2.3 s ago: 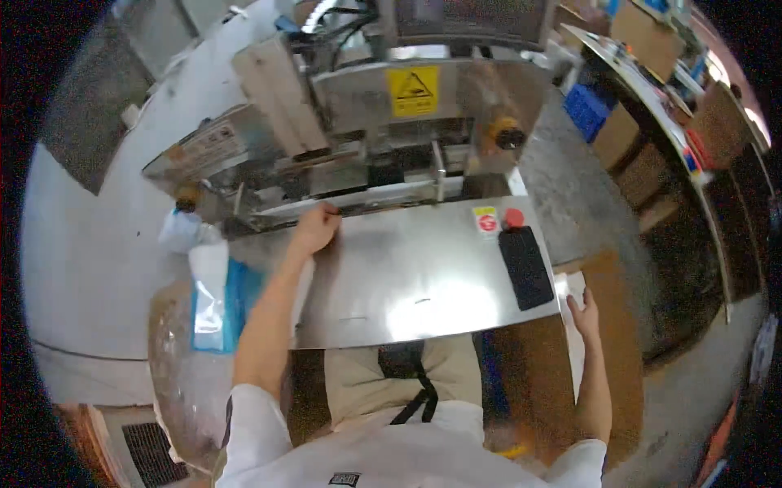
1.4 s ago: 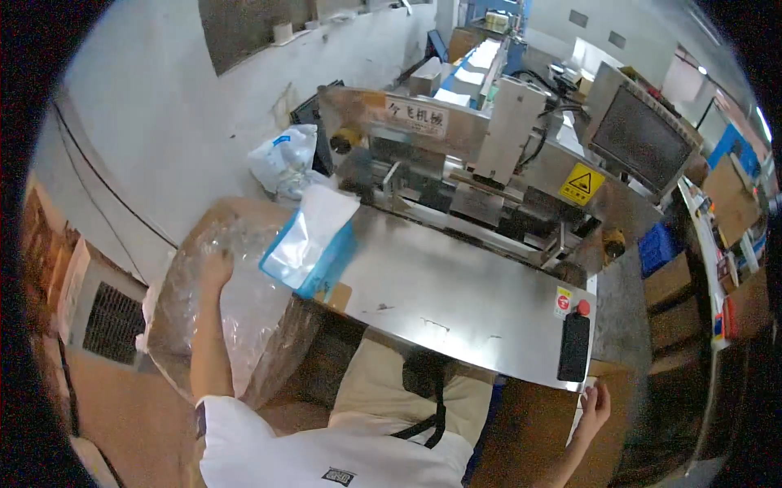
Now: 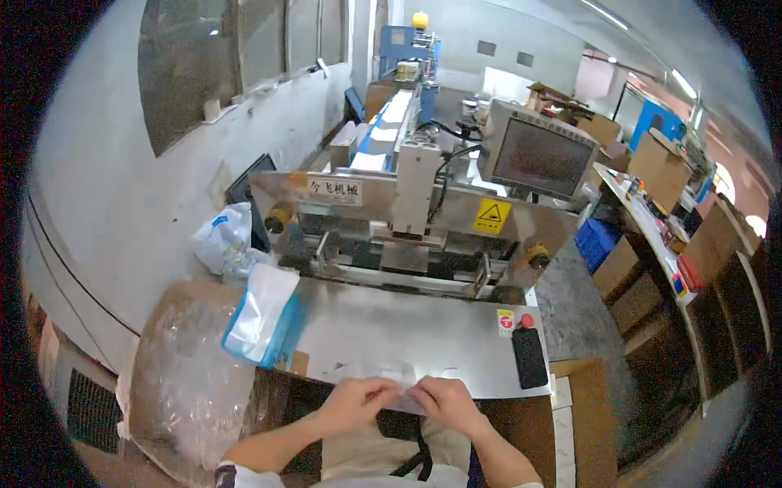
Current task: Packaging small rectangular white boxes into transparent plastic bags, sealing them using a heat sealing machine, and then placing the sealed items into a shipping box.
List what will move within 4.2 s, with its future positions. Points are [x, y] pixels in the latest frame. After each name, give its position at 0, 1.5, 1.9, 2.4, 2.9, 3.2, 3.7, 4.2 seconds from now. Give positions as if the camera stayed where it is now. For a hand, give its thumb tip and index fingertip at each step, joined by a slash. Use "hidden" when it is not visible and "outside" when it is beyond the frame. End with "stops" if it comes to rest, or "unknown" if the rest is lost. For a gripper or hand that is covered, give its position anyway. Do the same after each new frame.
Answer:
transparent plastic bag: [404, 398] [401, 299] [406, 299] [395, 297] [399, 294] [400, 292] hidden hidden
left hand: [397, 393]/[399, 391] [389, 274]/[386, 274] [402, 287]/[392, 271] [411, 354]/[394, 331] [404, 347]/[381, 322] unknown
right hand: [416, 396]/[416, 390] [434, 279]/[435, 280] [412, 288]/[416, 267] [406, 287]/[411, 262] [409, 271]/[414, 255] [409, 264]/[414, 249] [432, 314]/[441, 297] [414, 303]/[432, 290]

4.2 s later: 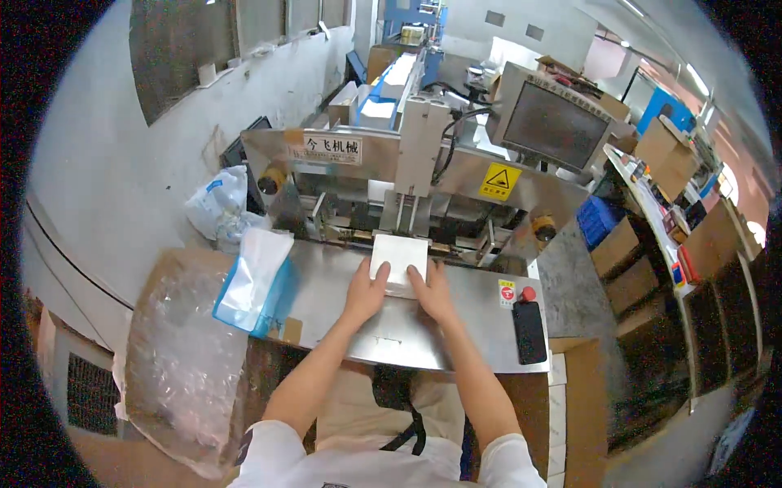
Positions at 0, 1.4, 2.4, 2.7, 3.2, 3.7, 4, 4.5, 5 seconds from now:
small white box: [398, 264] [592, 391] [563, 363] stops
transparent plastic bag: hidden hidden hidden [252, 266] [380, 320] [396, 375] [409, 376] [401, 358] [398, 270]
left hand: [388, 266]/[376, 260] [388, 258]/[374, 257] [231, 275]/[228, 261] [251, 244]/[241, 242] [359, 311]/[361, 301] [388, 352]/[384, 350] [417, 369]/[425, 351] [377, 349]/[372, 347] [394, 236]/[390, 238]
right hand: [413, 271]/[432, 257] [598, 402]/[597, 401] [575, 369]/[572, 366] [567, 353]/[567, 345] [453, 339]/[469, 305] [422, 374]/[421, 366] [423, 380]/[425, 372] [436, 373]/[434, 367] [439, 248]/[439, 247]

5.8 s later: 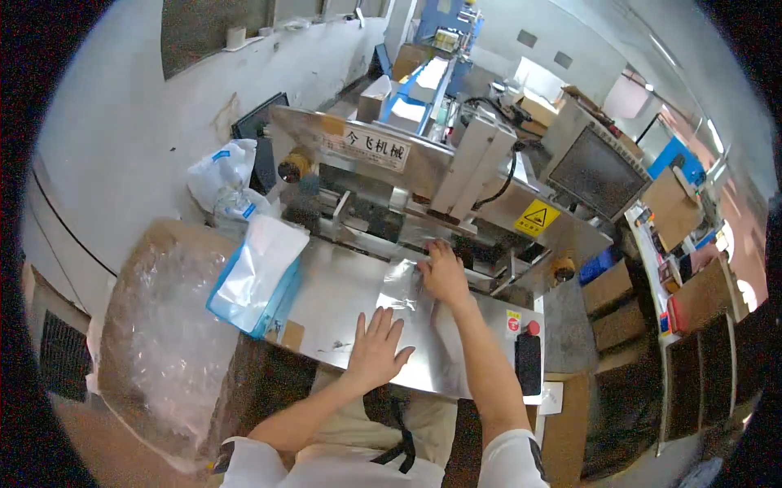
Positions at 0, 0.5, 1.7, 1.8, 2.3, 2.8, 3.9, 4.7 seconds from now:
small white box: hidden hidden [413, 280] [412, 279] [421, 326] [501, 394] [528, 473] hidden
left hand: [414, 349]/[402, 321] [407, 343]/[388, 309] [391, 293]/[366, 272] [392, 280]/[369, 263] [399, 297]/[415, 302] [437, 310]/[423, 290] [423, 270]/[411, 272] [420, 269]/[406, 267]
right hand: [426, 264]/[436, 244] [433, 248]/[443, 235] [442, 307]/[450, 295] [437, 297]/[447, 288] [435, 366]/[426, 336] [520, 409]/[522, 397] [523, 451]/[522, 452] [530, 439]/[528, 435]

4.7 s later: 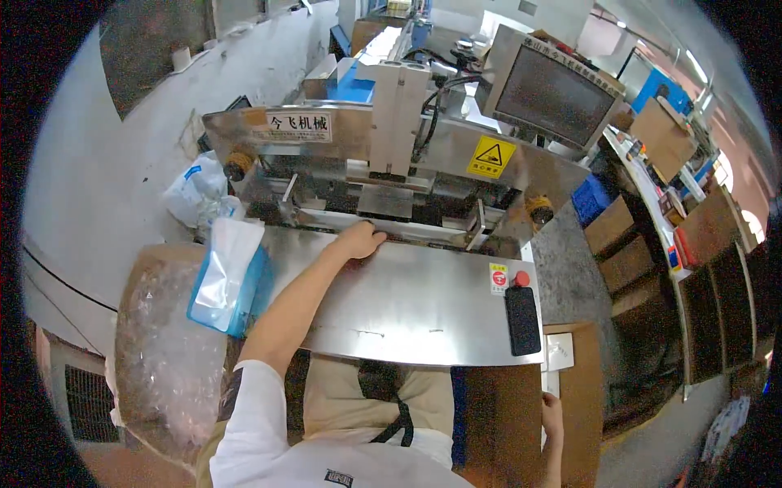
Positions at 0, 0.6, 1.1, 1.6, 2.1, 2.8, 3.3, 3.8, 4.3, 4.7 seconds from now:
transparent plastic bag: hidden hidden hidden hidden hidden [232, 219] [391, 385] [393, 379] [385, 331] [381, 246]
left hand: [390, 237]/[378, 238] [372, 229]/[360, 229] [416, 246]/[401, 247] [294, 250]/[300, 234] [182, 273]/[170, 263] [239, 232]/[231, 230] [374, 371]/[374, 374] [397, 382]/[410, 355] [360, 313]/[356, 313] [372, 216]/[364, 217]
right hand: [543, 399]/[540, 394] [538, 395]/[534, 394] [541, 400]/[537, 399] [538, 398]/[535, 398] [555, 346]/[557, 340] [498, 338]/[508, 319] [413, 360]/[417, 356] [412, 379]/[406, 368] [420, 328]/[424, 325] [422, 224]/[422, 224]

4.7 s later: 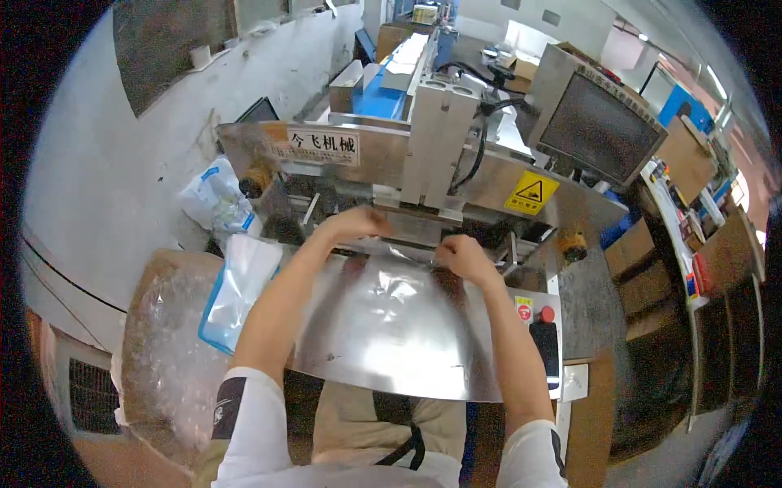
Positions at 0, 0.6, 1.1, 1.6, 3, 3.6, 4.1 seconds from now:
small white box: hidden hidden hidden hidden [408, 307] [595, 406] [570, 420]
left hand: [398, 240]/[389, 239] [411, 340]/[400, 311] [415, 347]/[399, 320] [402, 336]/[374, 303] [374, 280]/[376, 287] [368, 227]/[371, 231] [320, 274]/[318, 259]
right hand: [450, 251]/[450, 250] [419, 251]/[428, 229] [414, 248]/[433, 221] [411, 235]/[431, 210] [431, 305]/[443, 288] [598, 419]/[622, 403] [566, 423]/[568, 423]

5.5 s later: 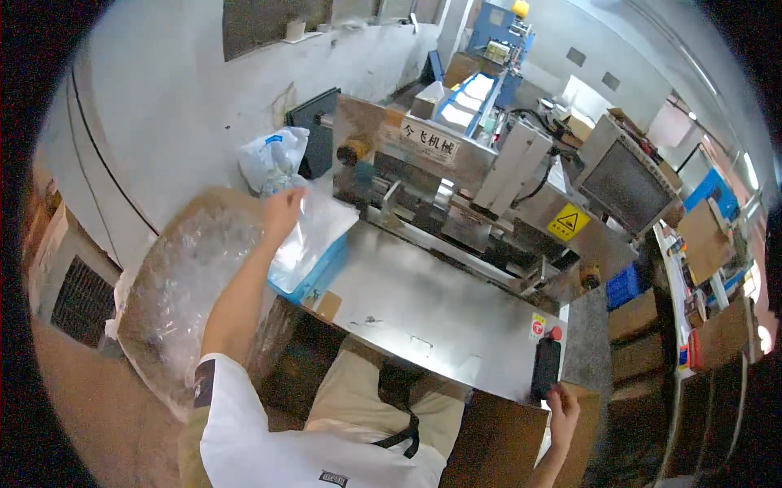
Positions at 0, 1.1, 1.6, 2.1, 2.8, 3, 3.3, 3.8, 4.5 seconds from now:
transparent plastic bag: [305, 213] [439, 355] [449, 353] [442, 276] [453, 270] [452, 268] [457, 264] [456, 269] hidden
left hand: [311, 195]/[305, 196] [431, 372]/[450, 355] [423, 339]/[422, 334] [450, 240]/[447, 236] [448, 336]/[437, 303] [447, 338]/[436, 305] [445, 336]/[433, 303] [436, 321]/[412, 283] [437, 289]/[413, 264]
right hand: [559, 395]/[561, 388] [441, 377]/[449, 378] [476, 373]/[478, 371] [493, 262]/[490, 263] [465, 257]/[479, 241] [467, 255]/[481, 240] [477, 248]/[484, 237] [483, 240]/[489, 238] [483, 299]/[491, 290]

